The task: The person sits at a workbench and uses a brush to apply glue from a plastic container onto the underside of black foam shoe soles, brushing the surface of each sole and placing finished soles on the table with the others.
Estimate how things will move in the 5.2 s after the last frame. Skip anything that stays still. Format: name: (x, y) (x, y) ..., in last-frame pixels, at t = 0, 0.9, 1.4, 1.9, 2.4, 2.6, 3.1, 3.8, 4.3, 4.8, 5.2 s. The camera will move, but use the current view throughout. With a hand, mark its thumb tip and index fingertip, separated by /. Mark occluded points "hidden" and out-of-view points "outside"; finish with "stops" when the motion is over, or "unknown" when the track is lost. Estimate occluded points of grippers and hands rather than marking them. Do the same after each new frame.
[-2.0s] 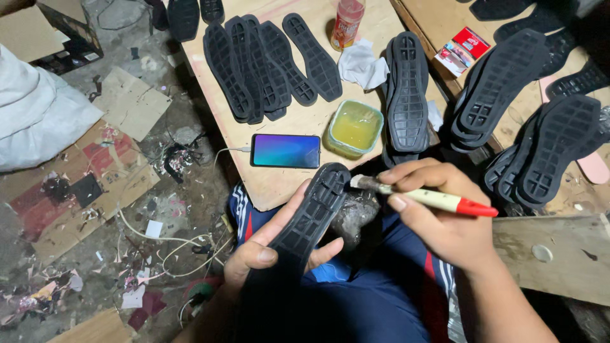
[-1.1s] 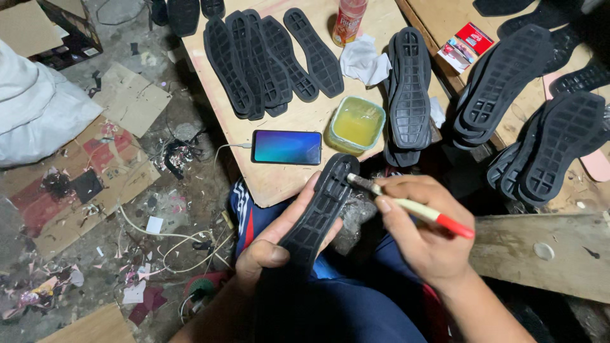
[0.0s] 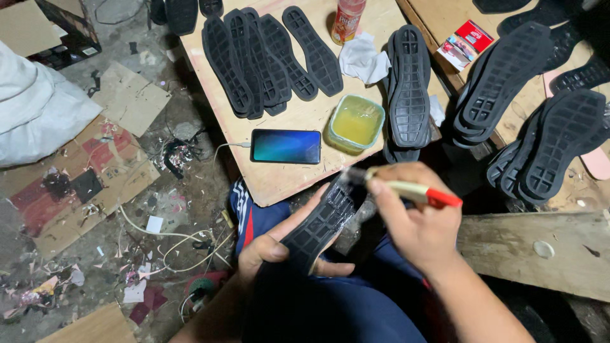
black foam shoe sole: (310, 236) (276, 212) (292, 203) (309, 208) (304, 198) (292, 191) (282, 188) (309, 180) (313, 183) (311, 174) (319, 151)
cream brush with red tip: (402, 189) (370, 120) (414, 153) (398, 203) (366, 248) (409, 163) (370, 117) (402, 185) (398, 197) (384, 227) (396, 229)
left hand: (277, 249)/(332, 189) (242, 233)/(298, 185) (258, 236)/(310, 168) (276, 237)/(323, 165) (275, 208)/(318, 158) (261, 200)/(309, 159) (248, 206)/(297, 159) (283, 200)/(323, 165) (289, 202)/(330, 166) (284, 189)/(318, 141) (295, 179)/(322, 124)
right hand: (376, 195)/(383, 187) (364, 127)/(369, 118) (403, 155)/(399, 152) (380, 208)/(382, 196) (354, 245)/(356, 228) (383, 166)/(386, 153) (365, 122)/(369, 117) (393, 182)/(398, 172) (381, 198)/(392, 184) (367, 229)/(370, 219) (375, 230)/(386, 216)

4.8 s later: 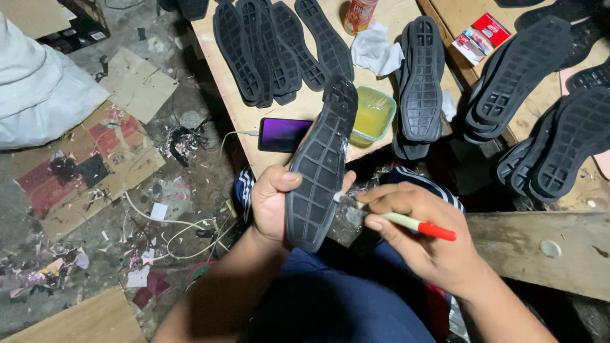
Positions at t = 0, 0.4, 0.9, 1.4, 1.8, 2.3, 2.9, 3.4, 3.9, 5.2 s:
black foam shoe sole: (322, 162) (331, 140) (341, 140) (334, 129) (344, 122) (354, 139) (298, 142) (280, 156) (301, 166) (352, 152)
cream brush with red tip: (395, 217) (408, 219) (415, 214) (413, 245) (400, 246) (403, 236) (415, 126) (386, 104) (423, 133) (399, 228)
left hand: (295, 176)/(330, 130) (306, 166)/(335, 112) (312, 170)/(345, 115) (306, 156)/(334, 90) (311, 156)/(339, 77) (319, 148)/(358, 92) (254, 139)/(297, 93) (236, 150)/(278, 112) (260, 152)/(312, 118) (327, 131)/(353, 100)
right hand: (376, 219)/(380, 209) (386, 220)/(397, 205) (385, 221)/(394, 208) (387, 244)/(393, 227) (380, 245)/(388, 232) (385, 244)/(388, 226) (401, 134)/(408, 123) (380, 115)/(385, 107) (420, 126)/(412, 125) (368, 219)/(372, 208)

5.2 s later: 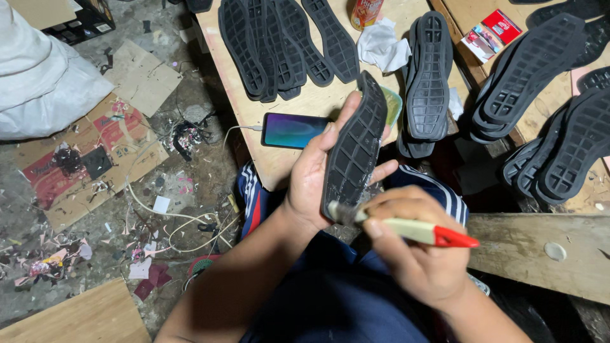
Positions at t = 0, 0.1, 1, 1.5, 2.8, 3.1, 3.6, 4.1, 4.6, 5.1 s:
black foam shoe sole: (356, 149) (361, 151) (358, 146) (362, 152) (338, 171) (299, 175) (288, 179) (330, 183) (337, 178) (338, 196)
cream brush with red tip: (402, 227) (414, 206) (405, 248) (421, 224) (493, 155) (399, 109) (400, 119) (421, 162) (385, 210) (433, 156)
left hand: (331, 127)/(359, 96) (337, 128)/(367, 100) (330, 119)/(364, 93) (325, 137)/(374, 108) (260, 154)/(344, 129) (203, 150)/(311, 116) (216, 155)/(297, 122) (272, 156)/(328, 127) (288, 159)/(334, 124) (278, 162)/(355, 146)
right hand: (371, 217)/(375, 206) (378, 208)/(383, 195) (382, 252)/(378, 239) (387, 219)/(393, 202) (455, 142)/(456, 125) (391, 114)/(398, 103) (398, 116)/(401, 109) (416, 153)/(415, 146) (366, 202)/(372, 193) (404, 169)/(413, 157)

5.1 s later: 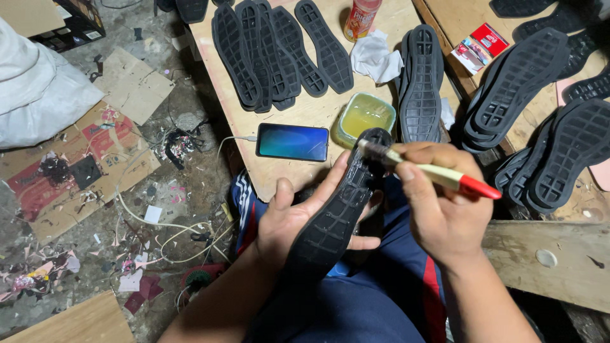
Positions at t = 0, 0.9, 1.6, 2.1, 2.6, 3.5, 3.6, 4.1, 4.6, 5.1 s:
black foam shoe sole: (335, 210) (321, 224) (315, 225) (317, 208) (328, 182) (346, 183) (345, 186) (345, 164) (343, 146) (330, 137)
cream brush with red tip: (429, 171) (453, 166) (457, 178) (345, 262) (359, 244) (405, 203) (401, 207) (346, 269) (368, 263) (392, 270)
left hand: (275, 177)/(351, 158) (262, 212)/(340, 176) (256, 216)/(338, 178) (269, 170)/(340, 162) (269, 140)/(348, 132) (291, 136)/(366, 133) (295, 137)/(368, 136) (287, 124)/(356, 112) (274, 108)/(350, 89) (256, 104)/(333, 77)
right hand: (401, 183)/(409, 171) (427, 162)/(432, 159) (430, 172)/(434, 167) (341, 250)/(345, 237) (345, 246)/(344, 236) (386, 199)/(390, 191) (382, 197)/(388, 186) (336, 269)/(334, 251) (359, 270)/(353, 257) (367, 263)/(370, 255)

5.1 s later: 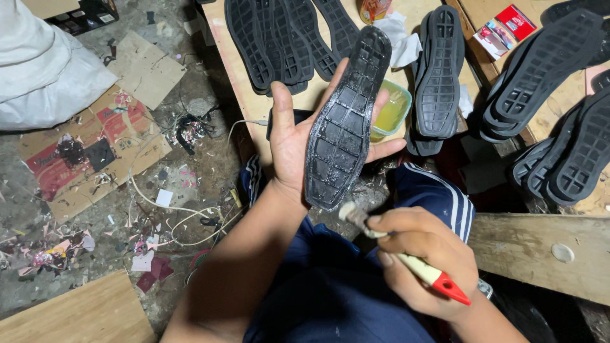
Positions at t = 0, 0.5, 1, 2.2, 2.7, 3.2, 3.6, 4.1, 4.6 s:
black foam shoe sole: (346, 120) (306, 126) (300, 139) (331, 117) (340, 124) (328, 126) (299, 161) (308, 176) (327, 173)
cream brush with red tip: (405, 255) (454, 146) (396, 106) (396, 211) (395, 231) (477, 240) (403, 111) (418, 117) (419, 176)
left hand: (271, 85)/(350, 58) (234, 100)/(319, 81) (228, 116)/(307, 92) (265, 106)/(330, 73) (275, 107)/(357, 85) (244, 119)/(344, 95) (214, 140)/(300, 100) (242, 147)/(313, 112) (270, 138)/(328, 109)
right hand: (380, 248)/(384, 240) (426, 146)/(429, 136) (391, 111)/(397, 100) (372, 221)/(381, 212) (369, 231)/(376, 218) (433, 220)/(440, 212) (392, 119)/(400, 109) (411, 115)/(414, 110) (402, 175)/(411, 163)

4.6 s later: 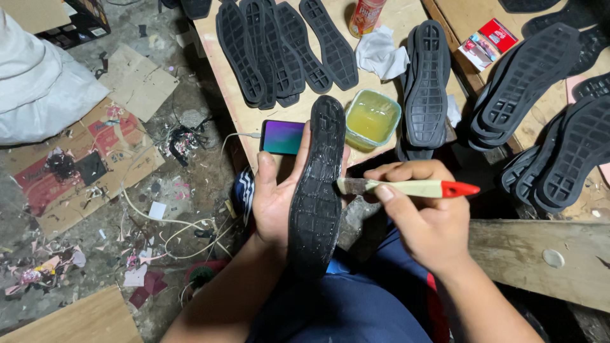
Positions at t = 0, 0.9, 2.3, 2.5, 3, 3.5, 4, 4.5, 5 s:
black foam shoe sole: (317, 186) (322, 190) (317, 233) (318, 230) (318, 240) (314, 235) (324, 219) (333, 212) (336, 188)
cream brush with red tip: (408, 188) (400, 239) (456, 183) (444, 192) (424, 208) (446, 190) (428, 196) (395, 206) (414, 182)
left hand: (259, 153)/(318, 123) (257, 155)/(329, 128) (257, 175)/(347, 176) (263, 195)/(355, 178) (275, 197)/(357, 190) (262, 198)/(353, 185) (277, 173)/(352, 165) (294, 152)/(363, 151) (278, 140)/(352, 138)
right hand: (392, 187)/(400, 174) (373, 240)/(374, 228) (427, 183)/(434, 173) (425, 190)/(433, 180) (406, 217)/(413, 201) (422, 197)/(431, 182) (402, 208)/(409, 194) (370, 211)/(375, 196) (405, 176)/(406, 158)

